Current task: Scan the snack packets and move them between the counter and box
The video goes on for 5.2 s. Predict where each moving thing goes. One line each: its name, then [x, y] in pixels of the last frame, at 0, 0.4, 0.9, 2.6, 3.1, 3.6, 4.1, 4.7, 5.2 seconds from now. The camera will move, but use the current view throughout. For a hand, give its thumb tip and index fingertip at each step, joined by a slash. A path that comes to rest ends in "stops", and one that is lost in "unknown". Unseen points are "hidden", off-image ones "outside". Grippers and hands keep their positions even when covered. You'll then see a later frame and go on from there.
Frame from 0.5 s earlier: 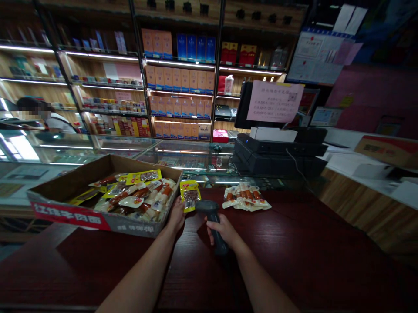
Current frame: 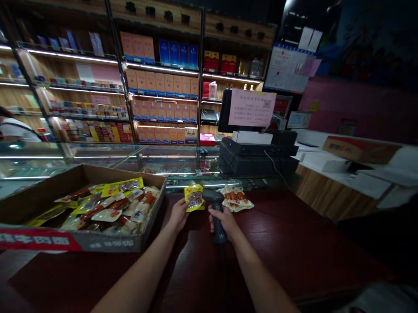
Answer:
dark gray handheld barcode scanner: [217, 213] [245, 210] [236, 215] [203, 224] [205, 222] [204, 224] [205, 223] [217, 216] [235, 215]
yellow snack packet: [194, 197] [221, 197] stops
yellow snack packet: [125, 185] [125, 185] [125, 185] hidden [173, 205] [174, 206] [174, 206] [188, 197] [207, 199]
left hand: [192, 201]/[192, 198] [219, 198]/[216, 193] [209, 198]/[208, 195] unknown
right hand: [209, 210]/[210, 208] [238, 206]/[238, 205] [229, 211]/[228, 210] [198, 221]/[197, 218] [200, 219]/[200, 216] [198, 221]/[199, 219] [198, 221]/[199, 220] [210, 211]/[210, 209] [229, 211]/[228, 209]

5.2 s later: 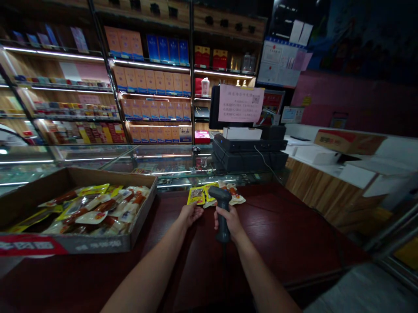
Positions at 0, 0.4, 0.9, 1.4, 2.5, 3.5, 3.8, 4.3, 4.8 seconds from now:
dark gray handheld barcode scanner: [222, 210] [202, 216] [193, 221] [191, 222] [192, 222] [223, 207] [240, 207] [227, 207] [195, 216]
clear and white meat snack packet: hidden hidden hidden [110, 186] [164, 211] [197, 194] [217, 188] [212, 193] [212, 193]
left hand: [197, 202]/[199, 206] [167, 191]/[166, 194] [113, 206]/[106, 206] [118, 195]/[109, 198] [167, 219]/[163, 211] [202, 197]/[195, 192] [216, 195]/[215, 189] [211, 196]/[210, 193] [144, 196]/[138, 198]
right hand: [216, 206]/[216, 205] [195, 212]/[196, 210] [186, 219]/[186, 216] [185, 220]/[185, 217] [185, 221]/[186, 219] [217, 203]/[218, 203] [234, 202]/[234, 202] [221, 203]/[221, 203] [188, 212]/[189, 211]

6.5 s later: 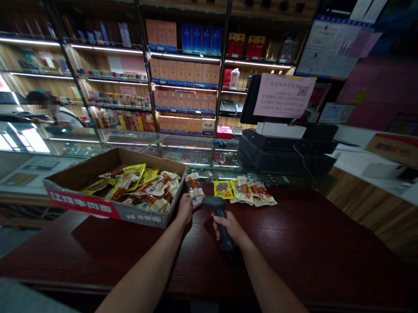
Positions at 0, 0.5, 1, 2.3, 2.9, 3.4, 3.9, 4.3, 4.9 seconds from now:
dark gray handheld barcode scanner: [221, 219] [227, 216] [263, 207] [223, 215] [223, 215] [225, 214] [224, 220] [225, 220] [250, 206]
clear and white meat snack packet: [195, 188] [200, 187] [229, 186] [230, 187] [230, 187] [230, 187] [230, 187] [230, 187] hidden
clear and white meat snack packet: hidden hidden hidden [169, 176] [169, 157] [193, 194] [193, 193] [193, 193] [212, 186]
left hand: [194, 197]/[193, 194] [198, 196]/[197, 194] [224, 192]/[226, 190] [164, 186]/[163, 181] [175, 158]/[169, 155] [196, 194]/[191, 188] [194, 192]/[193, 188] [194, 192]/[192, 189] [214, 186]/[213, 185]
right hand: [214, 216]/[214, 216] [221, 210]/[219, 209] [255, 201]/[254, 200] [218, 211]/[216, 209] [218, 212]/[215, 209] [220, 212]/[217, 208] [216, 214]/[217, 215] [216, 214]/[219, 218] [243, 199]/[243, 203]

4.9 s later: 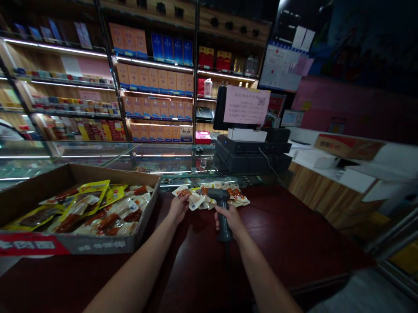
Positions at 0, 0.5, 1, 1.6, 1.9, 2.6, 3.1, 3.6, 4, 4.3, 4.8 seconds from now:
dark gray handheld barcode scanner: [222, 211] [241, 208] [242, 210] [200, 220] [199, 223] [204, 221] [202, 223] [202, 221] [232, 210] [248, 211] [248, 218]
clear and white meat snack packet: [187, 196] [211, 191] [221, 196] hidden hidden hidden hidden hidden hidden hidden hidden
clear and white meat snack packet: hidden hidden hidden hidden [122, 210] [173, 212] [174, 212] [174, 211] [203, 197] [214, 194] [213, 196]
left hand: [190, 195]/[189, 194] [210, 192]/[209, 190] [217, 190]/[216, 190] [140, 200]/[139, 198] [116, 224]/[112, 219] [175, 214]/[172, 207] [173, 214]/[170, 209] [175, 216]/[172, 209] [203, 200]/[195, 193] [214, 197]/[210, 191] [206, 196]/[205, 196]
right hand: [215, 205]/[216, 209] [234, 202]/[234, 205] [235, 204]/[234, 206] [194, 216]/[193, 214] [193, 220]/[192, 218] [199, 217]/[197, 215] [195, 220]/[195, 219] [197, 218]/[196, 216] [225, 204]/[225, 205] [242, 205]/[241, 206] [242, 211]/[240, 210]

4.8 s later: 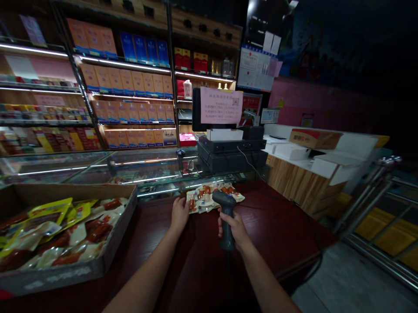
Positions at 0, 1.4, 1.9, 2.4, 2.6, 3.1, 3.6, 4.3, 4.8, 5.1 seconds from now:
dark gray handheld barcode scanner: [227, 217] [185, 233] [185, 239] [187, 240] [187, 240] [193, 231] [226, 211] [192, 227] [168, 231] [173, 226]
clear and white meat snack packet: hidden [127, 206] [148, 214] [148, 213] [148, 214] [155, 216] [196, 192] [182, 200] hidden hidden
clear and white meat snack packet: hidden hidden hidden hidden hidden hidden hidden [106, 207] [107, 207] [108, 189]
left hand: [187, 201]/[187, 200] [121, 194]/[126, 194] [154, 216]/[150, 209] [152, 214]/[149, 208] [152, 215]/[146, 209] [160, 214]/[158, 210] [199, 196]/[195, 190] [153, 199]/[149, 194] [112, 197]/[99, 200] [112, 194]/[106, 197]
right hand: [220, 212]/[220, 210] [176, 231]/[179, 226] [177, 238]/[178, 235] [177, 237]/[180, 236] [178, 237]/[181, 236] [184, 226]/[186, 225] [217, 206]/[219, 206] [183, 223]/[186, 221] [160, 228]/[160, 225] [167, 224]/[165, 221]

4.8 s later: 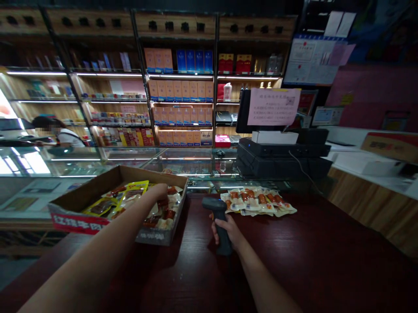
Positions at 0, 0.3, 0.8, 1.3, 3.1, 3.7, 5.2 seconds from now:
dark gray handheld barcode scanner: [220, 223] [224, 219] [225, 217] [220, 225] [274, 217] [224, 226] [228, 225]
clear and white meat snack packet: [171, 190] [173, 177] [196, 195] [188, 203] [242, 199] [231, 198] [231, 198]
left hand: [172, 183]/[165, 184] [173, 181]/[169, 182] [198, 198]/[198, 195] [195, 209]/[190, 212] [240, 197]/[235, 194] [181, 190]/[180, 188] [202, 214]/[198, 206]
right hand: [214, 218]/[211, 215] [220, 216]/[216, 213] [222, 215]/[217, 212] [216, 223]/[211, 220] [265, 210]/[264, 210] [216, 221]/[216, 219] [222, 220]/[220, 219]

